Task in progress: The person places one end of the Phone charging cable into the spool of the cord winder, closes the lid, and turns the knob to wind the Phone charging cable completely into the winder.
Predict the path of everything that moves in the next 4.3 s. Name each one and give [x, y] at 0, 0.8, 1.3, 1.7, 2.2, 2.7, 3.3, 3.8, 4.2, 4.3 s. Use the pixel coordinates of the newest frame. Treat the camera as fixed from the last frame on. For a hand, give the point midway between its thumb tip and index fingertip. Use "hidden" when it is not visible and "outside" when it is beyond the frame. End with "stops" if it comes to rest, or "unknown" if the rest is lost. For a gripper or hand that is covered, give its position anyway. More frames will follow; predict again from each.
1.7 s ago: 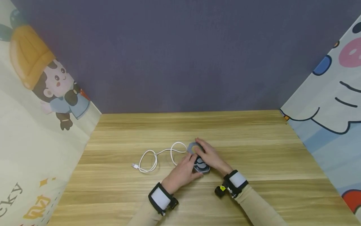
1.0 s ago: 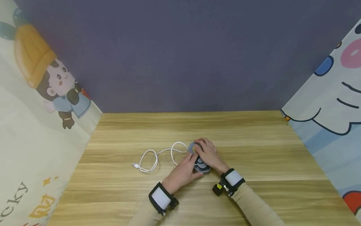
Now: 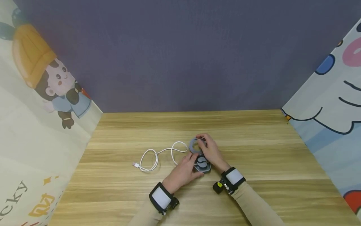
right hand: [199, 139] [203, 143] [205, 151] [206, 152] [208, 159] [209, 167] [209, 172] [206, 173] stops

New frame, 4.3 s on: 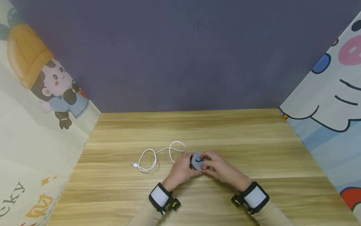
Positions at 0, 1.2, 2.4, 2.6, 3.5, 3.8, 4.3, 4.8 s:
gray cord winder: [199, 162] [201, 162] [198, 153] [198, 153] [195, 153] [193, 152] stops
left hand: [200, 165] [204, 164] [202, 154] [202, 153] [200, 153] [198, 153] [197, 153] [195, 153]
right hand: [205, 174] [205, 170] [211, 153] [211, 153] [211, 152] [214, 151] [216, 151] [219, 150]

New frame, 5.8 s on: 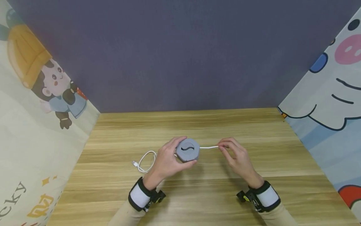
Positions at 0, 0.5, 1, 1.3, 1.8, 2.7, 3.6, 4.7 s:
right hand: [221, 148] [220, 149] [208, 152] [207, 152] [209, 152] [215, 151] [220, 149] [225, 147]

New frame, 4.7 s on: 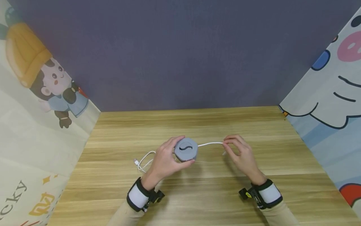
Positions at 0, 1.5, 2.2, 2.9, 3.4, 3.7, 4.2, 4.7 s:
gray cord winder: [186, 149] [189, 151] [188, 151] [186, 151] [186, 151] [180, 148] stops
white phone charging cable: [153, 157] [157, 156] [156, 157] [206, 146] [206, 145] [197, 143] [197, 141] [197, 140]
left hand: [191, 150] [194, 151] [193, 151] [190, 151] [190, 151] [185, 149] [184, 147] [182, 147]
right hand: [226, 146] [207, 150] [213, 148] [219, 147] [223, 145] [227, 144] [228, 143] [231, 141]

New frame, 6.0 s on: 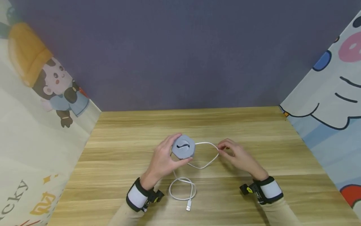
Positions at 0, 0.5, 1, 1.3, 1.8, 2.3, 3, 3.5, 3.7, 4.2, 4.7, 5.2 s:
right hand: [220, 152] [206, 146] [201, 148] [203, 148] [206, 148] [210, 146] [214, 146] [216, 145] [217, 145] [221, 144] [223, 144] [224, 143]

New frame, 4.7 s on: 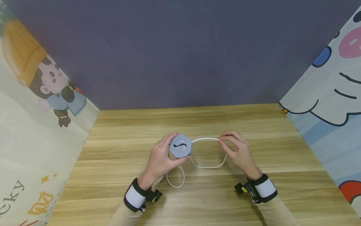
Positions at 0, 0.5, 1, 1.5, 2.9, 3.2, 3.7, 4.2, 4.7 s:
gray cord winder: [180, 146] [181, 146] [182, 147] [184, 147] [186, 149] [186, 149] [186, 149] [186, 148] [189, 145]
white phone charging cable: [201, 139] [201, 138] [202, 138] [200, 167] [201, 168] [201, 169] [201, 169] [201, 167] [201, 171]
left hand: [184, 147] [185, 147] [186, 148] [188, 148] [190, 150] [190, 150] [190, 150] [190, 149] [194, 146]
right hand: [222, 142] [223, 141] [217, 146] [202, 143] [205, 146] [207, 145] [208, 144] [205, 141] [193, 161]

